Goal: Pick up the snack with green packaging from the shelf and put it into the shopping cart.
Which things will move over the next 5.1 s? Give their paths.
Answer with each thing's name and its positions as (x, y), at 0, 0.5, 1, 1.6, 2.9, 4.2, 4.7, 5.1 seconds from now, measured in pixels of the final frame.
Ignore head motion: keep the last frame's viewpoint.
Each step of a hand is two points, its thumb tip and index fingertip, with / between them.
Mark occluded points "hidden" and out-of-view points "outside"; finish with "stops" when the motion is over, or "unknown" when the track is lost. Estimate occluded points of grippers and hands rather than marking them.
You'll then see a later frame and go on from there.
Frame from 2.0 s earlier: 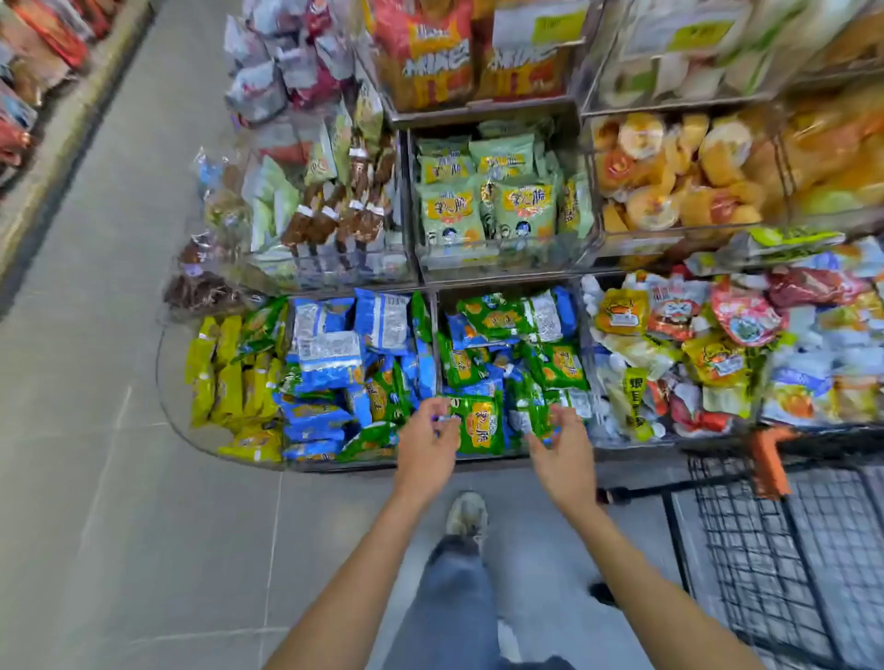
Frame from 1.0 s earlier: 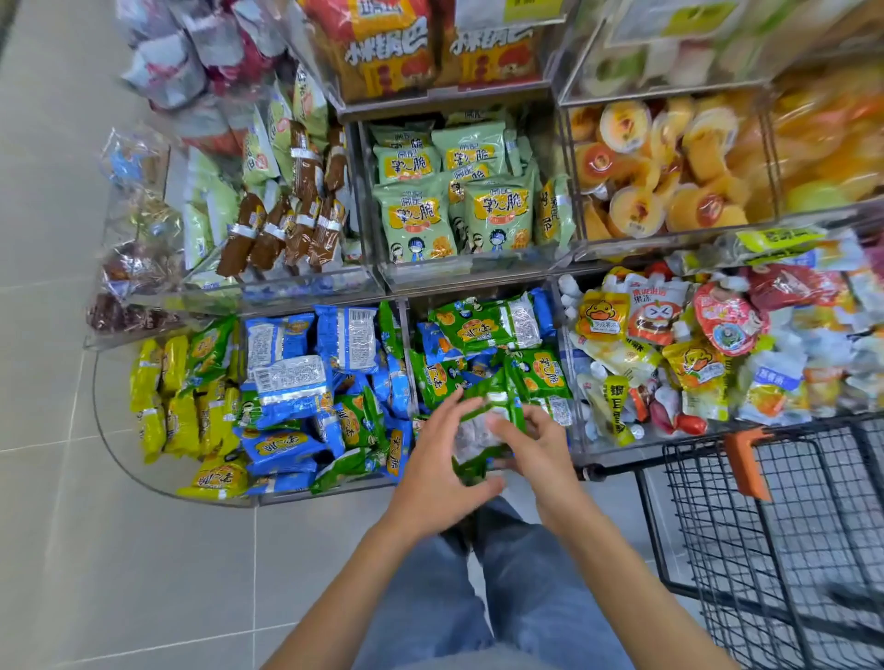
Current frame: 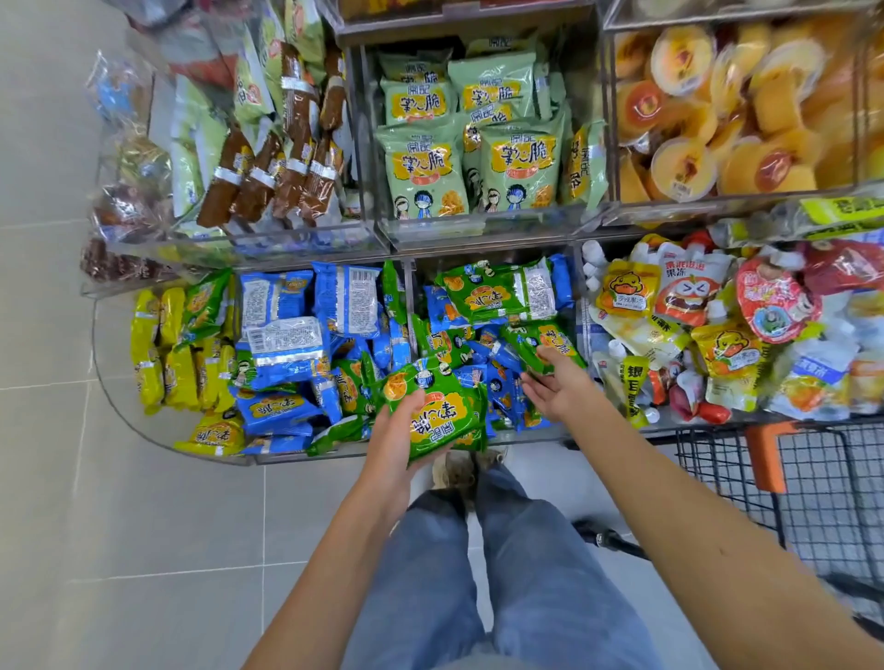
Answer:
green snack packet: (435, 407) (438, 373) (429, 437) (393, 450) hidden hidden hidden hidden
green snack packet: (547, 347) (506, 360) (438, 382) (376, 408) hidden hidden hidden hidden
green snack packet: (462, 423) (462, 423) (455, 419) (448, 415) (451, 387) hidden hidden hidden
green snack packet: (559, 382) (559, 382) (559, 382) (559, 382) (547, 372) (444, 381) (436, 382) (429, 381)
left hand: (425, 391)/(427, 394) (445, 374)/(427, 370) (410, 374)/(416, 386) (374, 428)/(371, 421) (441, 378)/(408, 385) (446, 366)/(410, 358) (445, 366)/(428, 364) (450, 355)/(427, 364)
right hand: (531, 350)/(532, 357) (498, 368)/(492, 371) (441, 400)/(455, 358) (452, 410)/(485, 407) (523, 379)/(565, 362) (468, 386)/(473, 351) (514, 333)/(549, 315) (500, 316)/(560, 294)

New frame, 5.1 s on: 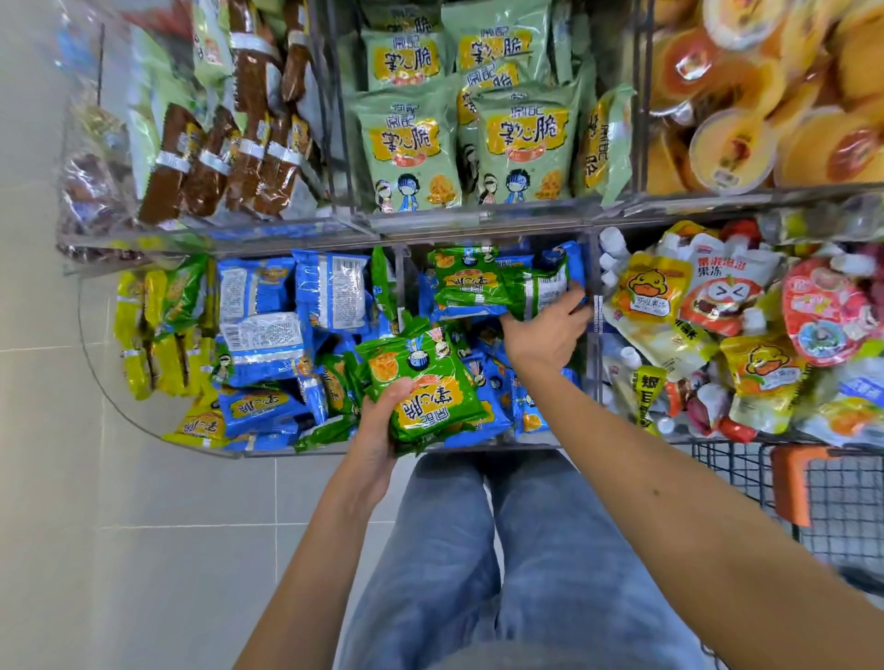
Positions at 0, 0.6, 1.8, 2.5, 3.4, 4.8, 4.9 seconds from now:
green snack packet: hidden hidden hidden hidden (790, 513) (817, 632) (817, 632)
green snack packet: (418, 385) (467, 422) outside (880, 600) (762, 619) (769, 632) (769, 632)
green snack packet: (541, 290) (646, 489) (766, 621) (768, 609) stops
left hand: (427, 381)/(414, 369) (466, 443)/(464, 379) outside outside/(846, 552) (875, 562)/(841, 520) (865, 555)/(846, 529) (881, 577)/(854, 543)
right hand: (502, 311)/(572, 288) (671, 495)/(636, 459) (764, 631)/(757, 634) outside/(860, 607) (749, 632)/(776, 651) (877, 597)/(864, 600) (858, 580)/(849, 581)

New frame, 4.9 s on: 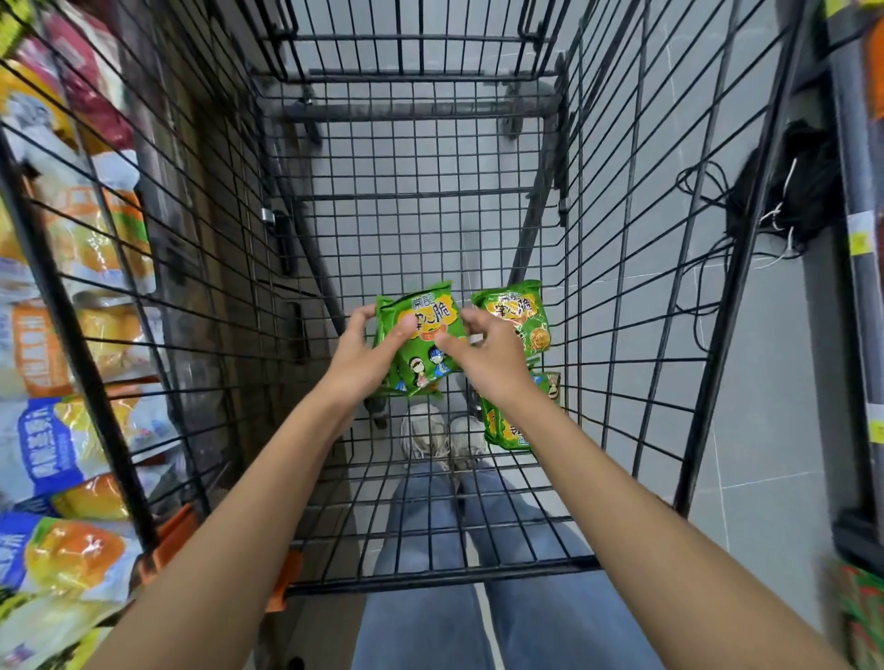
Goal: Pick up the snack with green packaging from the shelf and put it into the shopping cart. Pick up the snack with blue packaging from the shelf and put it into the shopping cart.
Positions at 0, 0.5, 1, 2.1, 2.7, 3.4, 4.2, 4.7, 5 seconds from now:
green snack packet: hidden (402, 350) (440, 399) (439, 387) stops
green snack packet: (421, 336) (510, 322) (485, 315) stops
left hand: (416, 318)/(395, 308) (392, 352)/(375, 320) (426, 409)/(417, 368) (444, 495)/(416, 436) outside outside outside outside outside
right hand: (430, 330)/(445, 312) (526, 317)/(543, 310) (503, 376)/(522, 345) (553, 505)/(544, 465) outside outside outside outside outside

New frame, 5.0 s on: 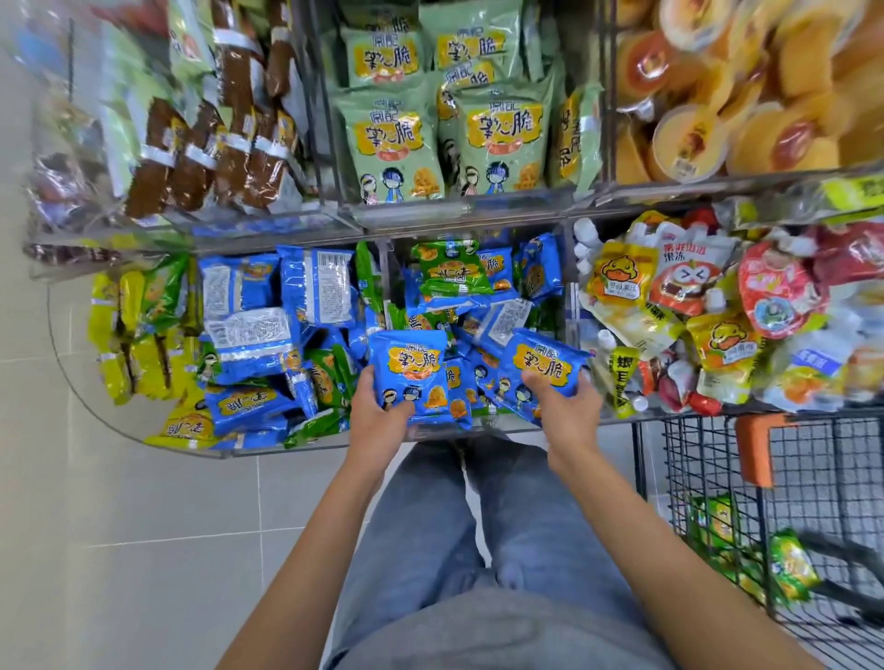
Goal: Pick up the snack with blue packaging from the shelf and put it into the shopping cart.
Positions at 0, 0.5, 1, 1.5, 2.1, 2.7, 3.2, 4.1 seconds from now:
green snack packet: (450, 272) (450, 272) (450, 270) (478, 275) (427, 365) (355, 407) (357, 408) (682, 567)
blue snack packet: (410, 373) (386, 366) (362, 359) (336, 352) hidden hidden hidden hidden
blue snack packet: (540, 373) (431, 355) (399, 366) (382, 353) (370, 367) hidden hidden (749, 560)
blue snack packet: hidden hidden (443, 391) (443, 391) (440, 391) (437, 392) (447, 391) outside
left hand: (409, 404)/(398, 367) (434, 366)/(423, 355) (399, 365)/(385, 359) (375, 352)/(359, 347) (365, 357)/(384, 362) (357, 407)/(350, 391) (370, 406)/(340, 390) (701, 606)/(688, 539)
right hand: (521, 369)/(543, 368) (450, 331)/(447, 333) (462, 286)/(471, 303) (492, 289)/(501, 290) (404, 319)/(415, 312) (446, 389)/(473, 387) (454, 388)/(481, 387) outside

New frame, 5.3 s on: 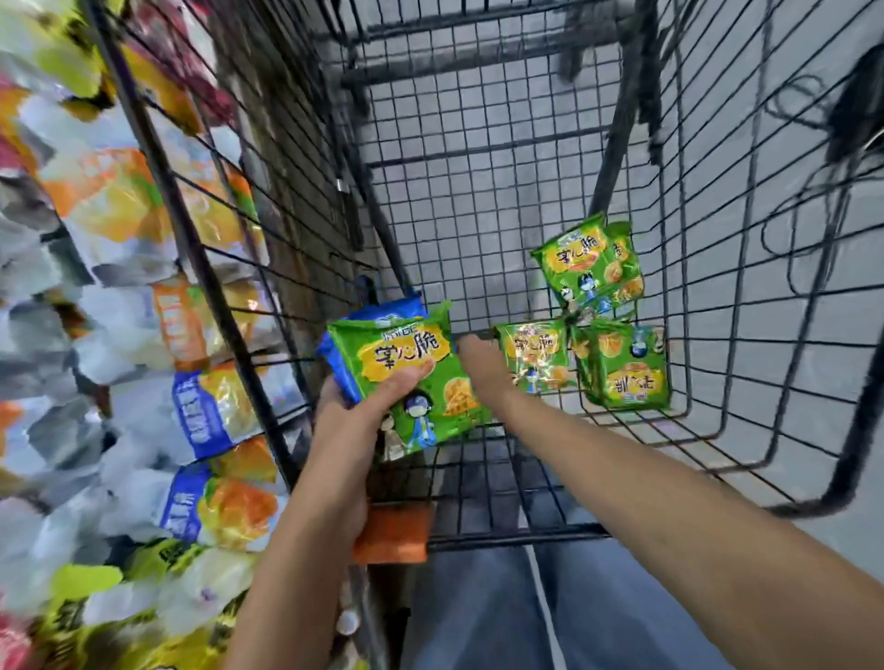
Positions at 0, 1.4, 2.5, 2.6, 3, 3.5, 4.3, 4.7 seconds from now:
green snack packet: (409, 376) (616, 366) (623, 368) stops
blue snack packet: hidden (386, 303) (390, 305) (403, 323) (427, 380) (410, 375) (417, 381) (417, 381)
blue snack packet: (362, 332) (435, 319) (423, 396) (423, 396) hidden hidden hidden hidden
left hand: (432, 383)/(402, 354) (430, 306)/(428, 310) (384, 309)/(377, 300) (395, 319)/(394, 312) (335, 424)/(300, 392) (342, 416)/(238, 376) outside outside
right hand: (463, 360)/(461, 366) (662, 366)/(677, 314) (454, 326)/(452, 351) (453, 299)/(436, 320) (422, 367)/(442, 357) (401, 385)/(433, 361) outside/(603, 602) outside

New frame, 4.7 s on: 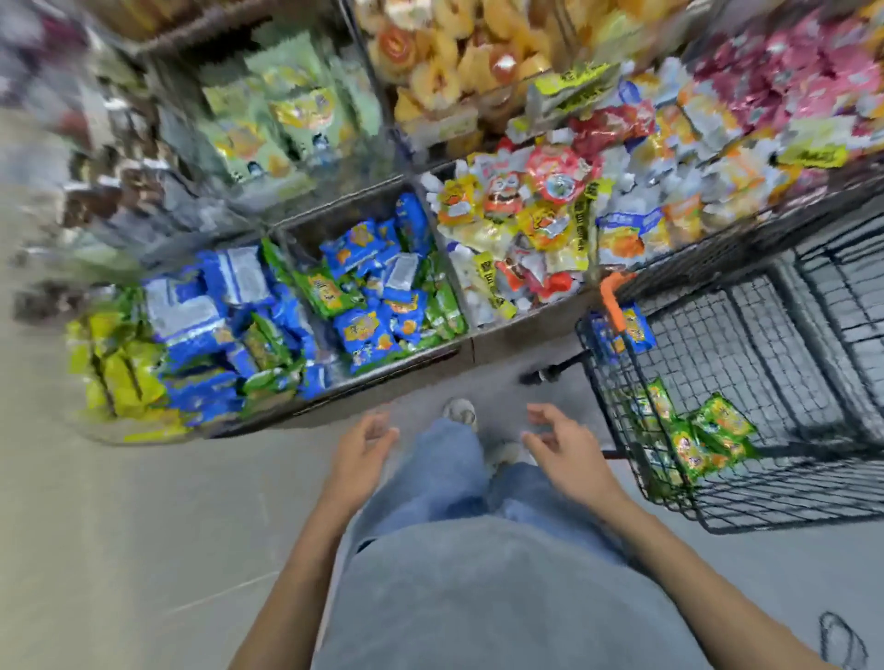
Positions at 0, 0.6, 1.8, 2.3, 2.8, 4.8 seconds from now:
blue snack packet: (365, 336) (365, 336) (318, 321) (311, 324) (306, 310) (309, 312)
blue snack packet: (354, 249) (354, 249) (354, 249) (363, 248) (354, 235) (378, 249)
left hand: (391, 434)/(389, 422) (287, 389)/(291, 380) (270, 285)/(280, 298) (271, 294)/(278, 300) (265, 278)/(272, 285) (290, 279)/(285, 285)
right hand: (520, 435)/(524, 408) (367, 345)/(384, 337) (333, 246)/(351, 264) (358, 243)/(396, 260) (358, 251)/(372, 245) (384, 247)/(395, 248)

